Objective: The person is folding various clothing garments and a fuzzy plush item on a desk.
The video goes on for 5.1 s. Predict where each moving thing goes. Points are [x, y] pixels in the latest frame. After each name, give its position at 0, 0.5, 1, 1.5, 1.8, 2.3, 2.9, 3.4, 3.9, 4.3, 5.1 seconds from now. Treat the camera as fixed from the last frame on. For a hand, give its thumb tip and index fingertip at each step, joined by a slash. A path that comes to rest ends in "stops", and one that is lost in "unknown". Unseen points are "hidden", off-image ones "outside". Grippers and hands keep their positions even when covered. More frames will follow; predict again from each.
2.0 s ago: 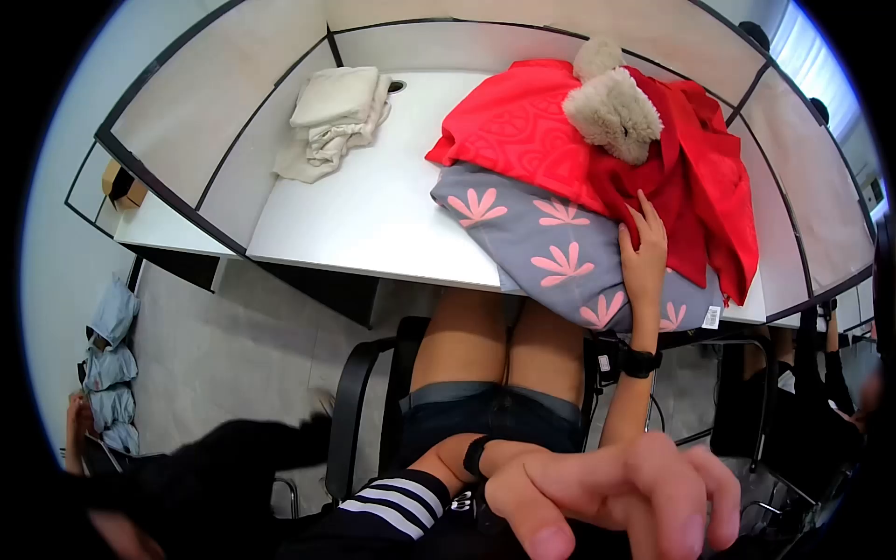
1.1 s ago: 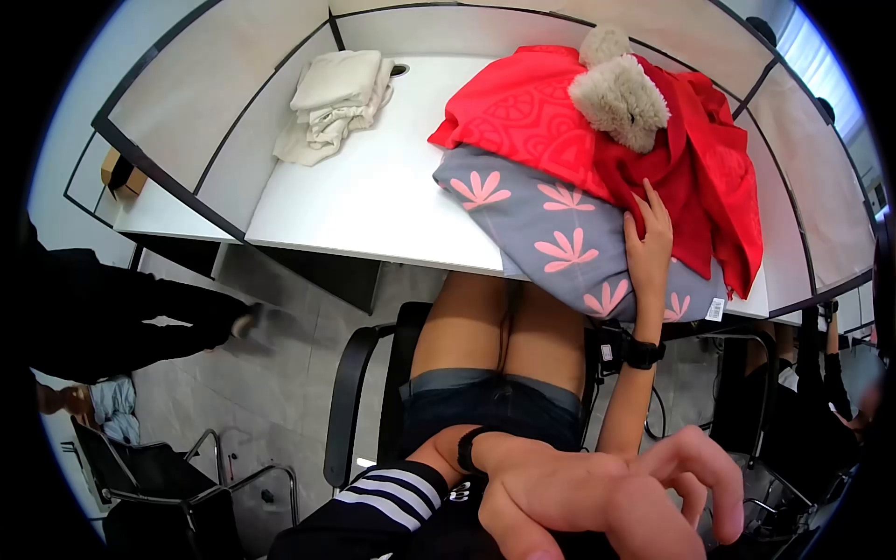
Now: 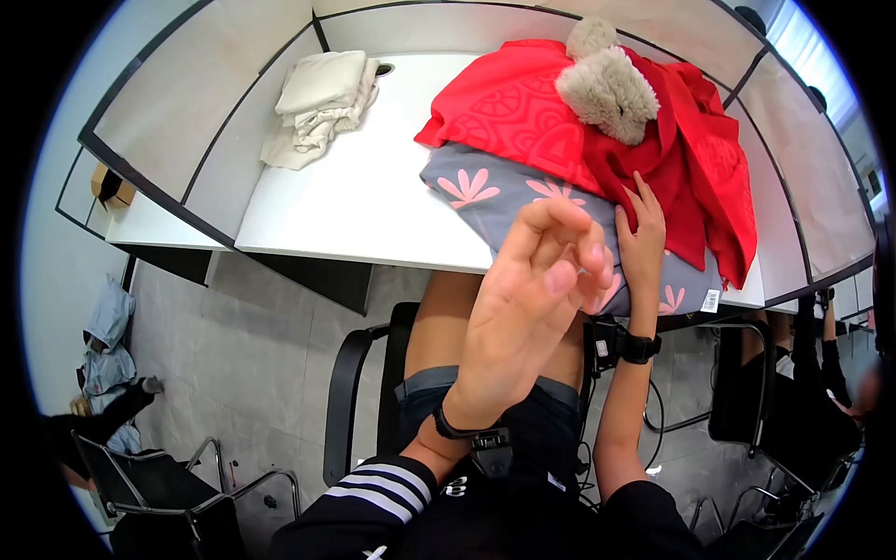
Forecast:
beige fuzzy plush scarf: [606, 91] [606, 91] [606, 91] [606, 91] [606, 91] [606, 91] [606, 91] [606, 91] [604, 83] [572, 137] [566, 163]
left hand: [559, 267]/[578, 208] [516, 182]/[532, 221] [463, 180]/[477, 248] [517, 551]/outside outside [499, 545]/outside [518, 227]/[557, 202] [494, 197]/[497, 229] [448, 182]/[446, 260] [494, 201]/[504, 230] [541, 228]/[523, 190]
right hand: [620, 205]/[625, 182] [621, 205]/[625, 180] [622, 206]/[625, 180] [621, 204]/[624, 180] [621, 206]/[624, 181] [621, 203]/[624, 181] [621, 205]/[624, 181] [622, 205]/[625, 179] [625, 115]/[651, 70] [529, 225]/[530, 197] [611, 128]/[635, 121]

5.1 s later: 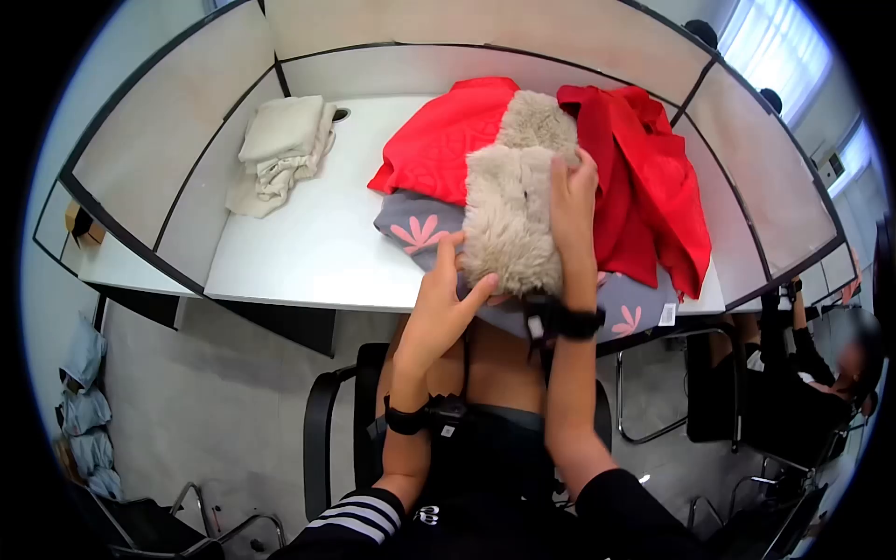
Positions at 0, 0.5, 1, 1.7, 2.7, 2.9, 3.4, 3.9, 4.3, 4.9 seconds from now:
beige fuzzy plush scarf: [514, 203] [521, 260] [546, 248] [530, 288] [361, 368] [422, 376] [487, 267] [510, 287] [547, 305] [460, 266]
left hand: [489, 270]/[471, 235] [468, 322]/[458, 270] [481, 294]/[473, 230] [489, 369]/[488, 306] [216, 455]/[210, 454] [216, 453]/[208, 427] [337, 242]/[334, 226] [311, 241]/[330, 220] [328, 239]/[338, 215] [330, 236]/[346, 218]
right hand: [555, 167]/[580, 157] [538, 336]/[543, 329] [578, 280]/[597, 251] [562, 311]/[561, 307] [516, 274]/[507, 245] [526, 430]/[536, 404] [692, 318]/[679, 293] [708, 353]/[703, 338] [624, 330]/[654, 298] [429, 288]/[402, 251]

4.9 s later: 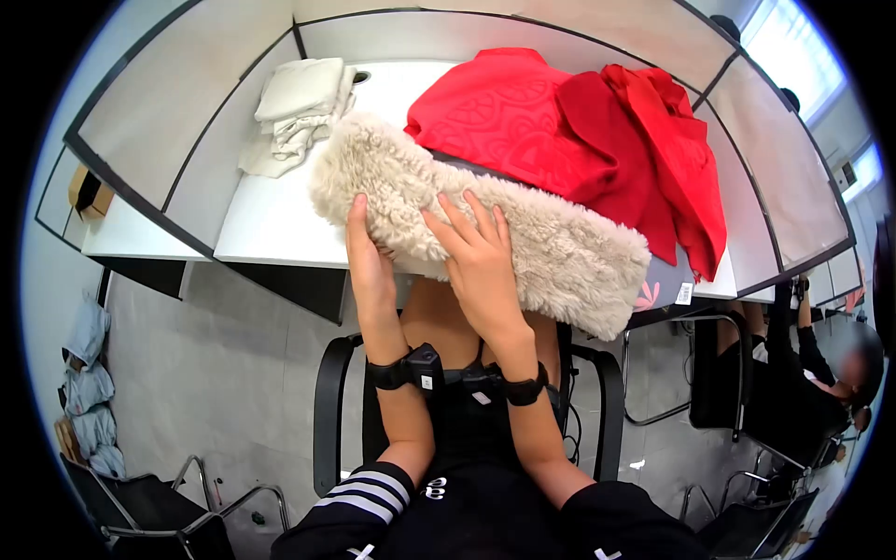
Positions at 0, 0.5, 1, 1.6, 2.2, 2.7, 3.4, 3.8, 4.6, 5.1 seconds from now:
beige fuzzy plush scarf: [483, 228] [476, 226] [509, 216] [547, 231] [548, 230] [573, 214] [521, 189] [542, 192] [503, 198] [500, 200]
left hand: [354, 192]/[369, 176] [368, 195]/[365, 181] [396, 196]/[394, 180] [411, 186]/[407, 182] [393, 195]/[382, 193] [441, 198]/[435, 187] [432, 196]/[426, 184] [431, 198]/[425, 186] [419, 195]/[403, 157] [423, 220]/[408, 183]
right hand: [456, 247]/[430, 208] [524, 267]/[494, 214] [662, 273]/[669, 249] [668, 282]/[672, 267] [680, 267]/[667, 253] [688, 237]/[671, 223] [578, 220]/[597, 167] [592, 234]/[627, 192] [516, 259]/[516, 196] [555, 250]/[587, 186]

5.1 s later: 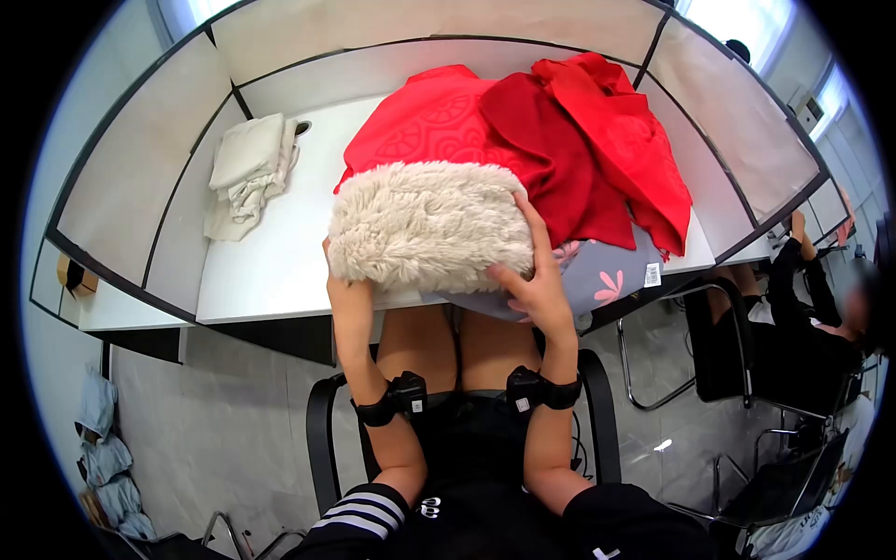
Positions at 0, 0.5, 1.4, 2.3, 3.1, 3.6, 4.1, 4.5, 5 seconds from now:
beige fuzzy plush scarf: [430, 227] [449, 253] [455, 254] stops
left hand: [366, 260]/[348, 227] [379, 259]/[364, 235] [387, 247]/[374, 228] [383, 245]/[373, 226] [383, 246]/[375, 227] [383, 246]/[373, 225] [385, 239]/[376, 216] [384, 247]/[376, 229] [385, 239]/[380, 220]
right hand: [487, 266]/[513, 193] [512, 252]/[523, 211] [524, 251]/[523, 224] [523, 248]/[519, 232] stops

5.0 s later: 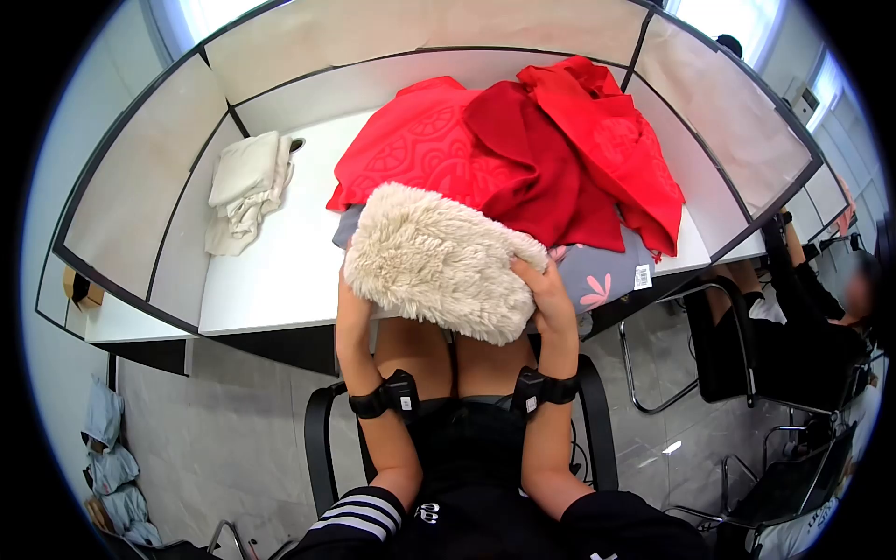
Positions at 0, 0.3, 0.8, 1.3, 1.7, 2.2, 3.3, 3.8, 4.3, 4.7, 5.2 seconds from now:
beige fuzzy plush scarf: [442, 263] [443, 259] [475, 250] [737, 304] [739, 298] [786, 287] hidden hidden hidden hidden hidden
dark red scarf: [538, 167] [538, 167] [538, 167] [538, 167] [538, 167] [538, 167] [538, 167] [536, 169] [526, 194] stops
left hand: [373, 251]/[369, 233] [373, 252]/[365, 230] [398, 255]/[385, 224] [322, 356]/[438, 285] [291, 521]/[512, 530] [317, 327]/[414, 235] [389, 241]/[407, 231] [411, 249]/[428, 246] [443, 257]/[441, 243] [444, 263]/[448, 247] [455, 260]/[446, 252]
right hand: [508, 254]/[505, 241] [512, 252]/[508, 234] [541, 264]/[542, 237] [738, 355]/[770, 357] [764, 359]/[798, 385] [805, 304]/[837, 338] [665, 213]/[663, 207] [521, 226]/[526, 213] [463, 279]/[460, 254] [460, 267]/[457, 241] [472, 250]/[475, 246]

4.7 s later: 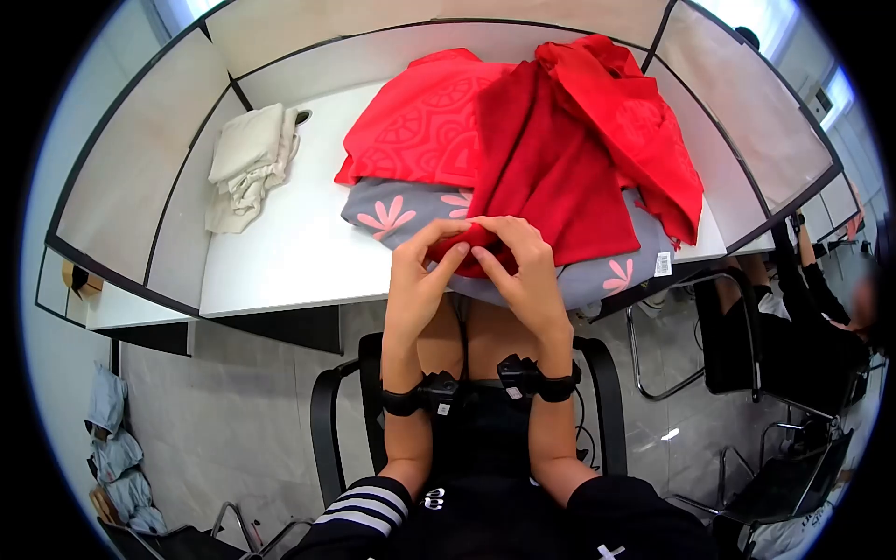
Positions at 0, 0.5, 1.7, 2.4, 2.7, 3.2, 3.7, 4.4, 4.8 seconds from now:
dark red scarf: [545, 174] [547, 173] [547, 170] [549, 170] [549, 170] [549, 172] [480, 197] [447, 281] [520, 315]
left hand: [464, 242]/[468, 225] [476, 239]/[466, 230] [487, 246]/[479, 238] [487, 246]/[480, 238] [483, 245]/[483, 233] [490, 248]/[477, 228] [322, 248]/[318, 233] [218, 413]/[198, 382] [197, 470]/[156, 420]
right hand: [481, 247]/[479, 219] [494, 229]/[497, 225] [492, 251]/[497, 227] [490, 253]/[488, 225] [489, 249]/[490, 225] [501, 241]/[500, 219] [601, 240]/[617, 215] [567, 378]/[561, 369] [683, 445]/[670, 445]

